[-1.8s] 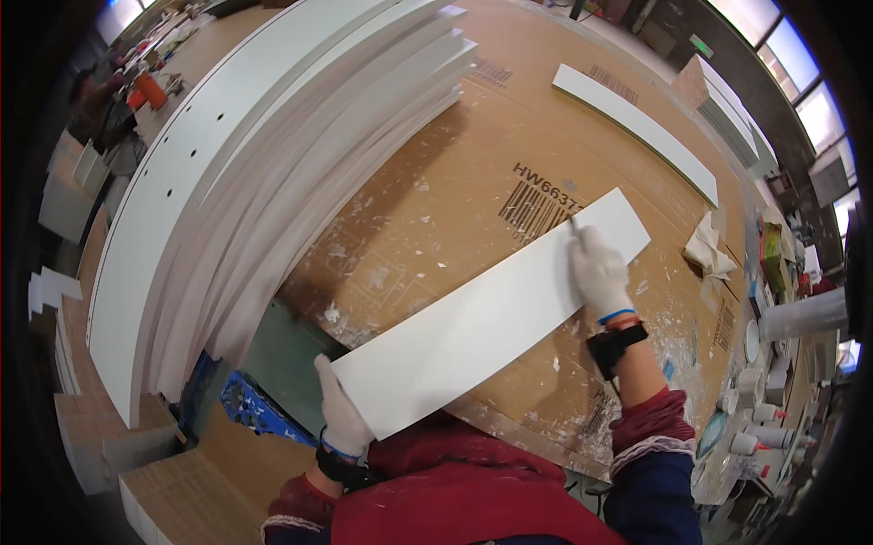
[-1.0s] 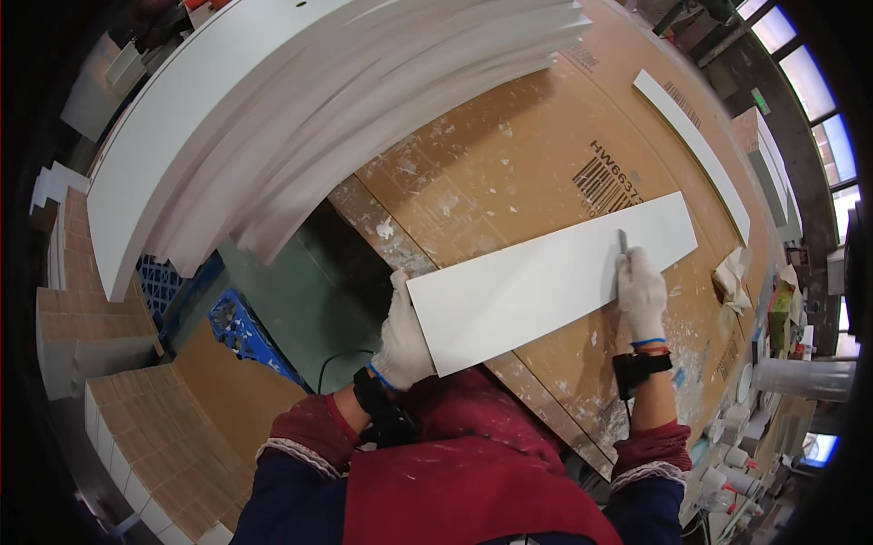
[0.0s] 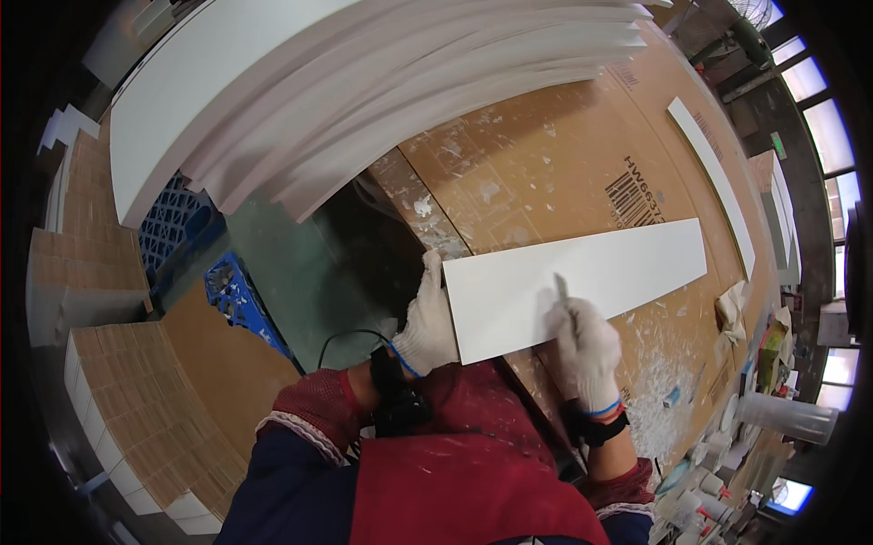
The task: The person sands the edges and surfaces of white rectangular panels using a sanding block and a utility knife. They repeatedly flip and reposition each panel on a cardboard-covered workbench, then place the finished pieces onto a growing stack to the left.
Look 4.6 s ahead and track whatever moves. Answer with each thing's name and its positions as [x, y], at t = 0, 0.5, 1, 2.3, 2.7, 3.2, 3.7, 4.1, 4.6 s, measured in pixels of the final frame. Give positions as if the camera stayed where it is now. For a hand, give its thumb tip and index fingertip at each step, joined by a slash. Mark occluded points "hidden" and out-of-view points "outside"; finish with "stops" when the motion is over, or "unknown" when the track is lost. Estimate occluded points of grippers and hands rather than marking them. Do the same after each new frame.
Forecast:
metal utility knife blade: [561, 287] [601, 233] [404, 280] [635, 355] stops
small blue sanding block: [671, 396] [671, 396] [671, 396] [664, 400] [669, 391] [709, 250] [700, 229] stops
left hand: [497, 326]/[483, 265] [464, 273]/[498, 262] [464, 336]/[473, 299] [438, 275]/[444, 267] [443, 279]/[447, 272] [433, 284]/[435, 277] [425, 292]/[427, 284] [430, 294]/[433, 287] [420, 294]/[422, 286]
right hand: [560, 313]/[559, 318] [599, 252]/[601, 257] [430, 299]/[431, 289] [661, 395]/[661, 406] [666, 392]/[667, 395] [716, 247]/[715, 245] [705, 222]/[707, 226] [704, 222]/[707, 225] [704, 219]/[706, 219]

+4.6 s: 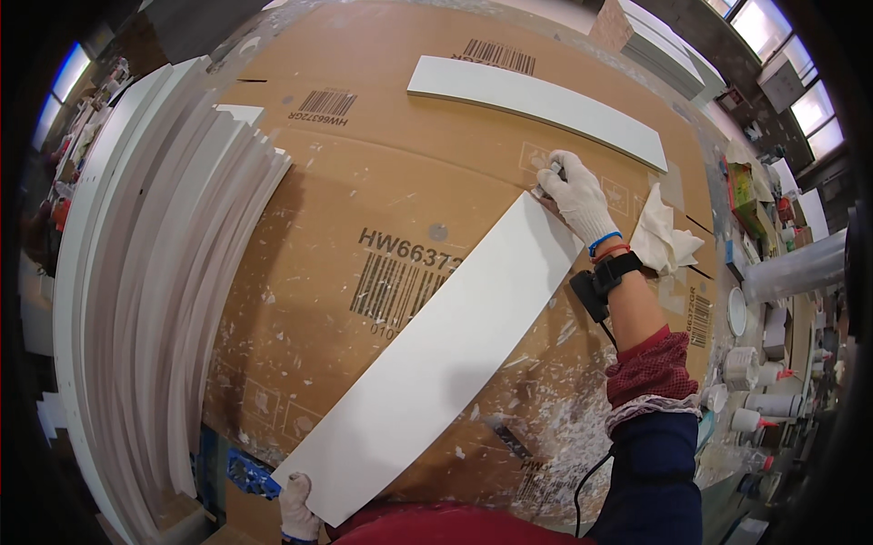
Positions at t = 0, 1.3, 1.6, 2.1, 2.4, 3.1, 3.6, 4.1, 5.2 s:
white panel with groove and drilled holes: [442, 356] [440, 354] [441, 355] [440, 356] [438, 356] [410, 386] [450, 414] [471, 376] [338, 348]
small blue sanding block: [547, 180] [552, 181] [546, 185] [561, 196] [614, 285] [630, 341] stops
left hand: [300, 476]/[308, 459] [302, 474]/[308, 457] [304, 477]/[310, 460] [303, 476]/[310, 460] [303, 474]/[313, 459] [291, 499]/[289, 484] [293, 541]/[268, 528] [279, 522]/[294, 465] [246, 517]/[255, 482]
right hand: [543, 174]/[552, 166] [552, 175]/[557, 168] [544, 179]/[553, 171] [560, 192]/[569, 188] [612, 274]/[612, 274] [547, 373]/[528, 352] [575, 369]/[557, 340] [583, 380]/[562, 342] [408, 469]/[436, 408]

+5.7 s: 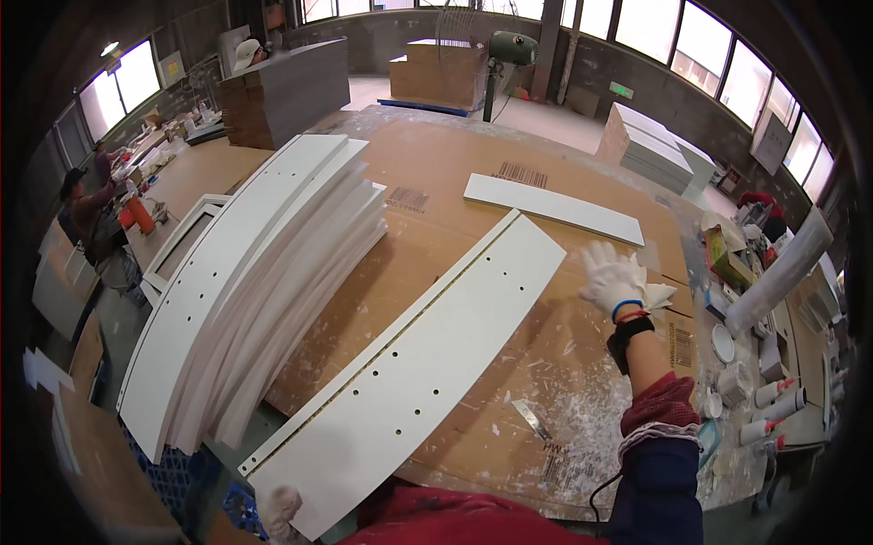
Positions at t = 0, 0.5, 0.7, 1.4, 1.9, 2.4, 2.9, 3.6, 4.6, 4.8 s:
white panel with groove and drilled holes: [416, 360] [339, 321] [239, 282] [227, 269] [216, 215] stops
white rectangular panel: [557, 206] [557, 206] [557, 206] [557, 206] [557, 206] [540, 207] [504, 277] [485, 357] [498, 349] [492, 347]
cream wiping cloth: [653, 294] [653, 294] [653, 294] [653, 294] [653, 294] [653, 294] [653, 294] [648, 296] [601, 287] [513, 337]
left hand: [258, 484]/[275, 471] [180, 498]/[187, 477] [104, 468]/[127, 449] [108, 395]/[123, 434] [354, 436]/[359, 444] [401, 394]/[401, 405] [374, 419]/[378, 427] [360, 451]/[360, 465] [404, 468]/[369, 409] [400, 468]/[368, 412]
right hand: [580, 293]/[585, 255] [481, 244]/[442, 252] [330, 163]/[325, 201] [283, 187]/[307, 221] [529, 234]/[542, 226] [527, 197]/[539, 194] [473, 298]/[472, 269] [634, 295]/[642, 277] [582, 281]/[582, 274] [506, 372]/[501, 360]

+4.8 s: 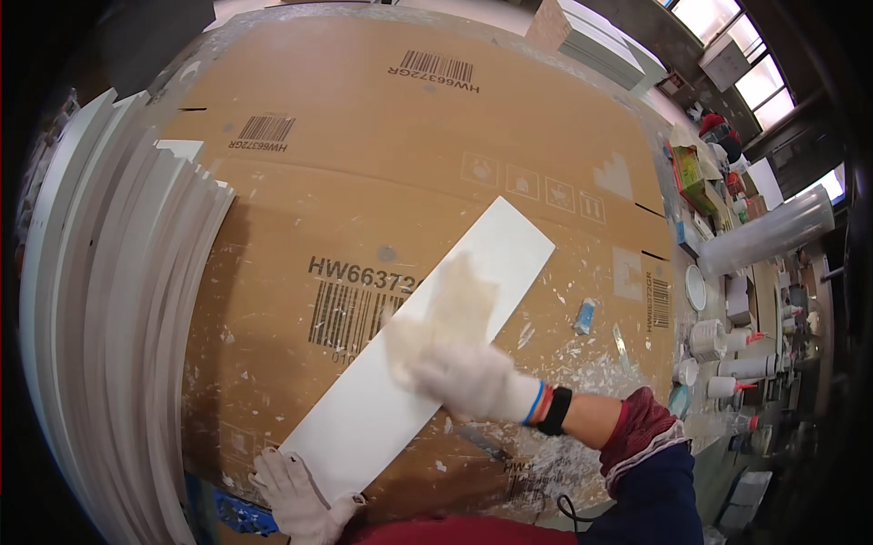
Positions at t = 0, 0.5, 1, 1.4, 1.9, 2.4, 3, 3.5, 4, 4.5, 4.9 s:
white rectangular panel: [416, 352] [403, 371] [361, 447] [361, 447] [361, 447] [361, 447] [393, 433] [417, 403] [418, 404] [418, 418] [412, 417]
metal utility knife blade: [482, 441] [482, 441] [482, 441] [482, 441] [482, 441] [482, 441] [470, 446] [449, 456] [426, 466] [456, 492] [456, 492]
cream wiping cloth: [443, 320] [551, 215] [272, 495] [376, 340] [317, 509] [366, 288] [422, 277] stops
left hand: [350, 500]/[289, 456] [354, 505]/[295, 459] [196, 497]/[201, 468] [255, 500]/[261, 484] [278, 497]/[290, 492] [288, 505]/[301, 507] [290, 496]/[281, 486] [340, 478]/[294, 431] [312, 510]/[280, 491] [306, 514]/[301, 507] [318, 517]/[317, 510]
right hand: [443, 375]/[433, 362] [535, 220]/[533, 202] [307, 530]/[274, 520] [480, 252]/[474, 211] outside/[338, 530] [459, 277]/[490, 215] [472, 455]/[484, 438] [460, 468]/[465, 459] [435, 472]/[430, 453] [472, 380]/[491, 331] [371, 413]/[347, 372]

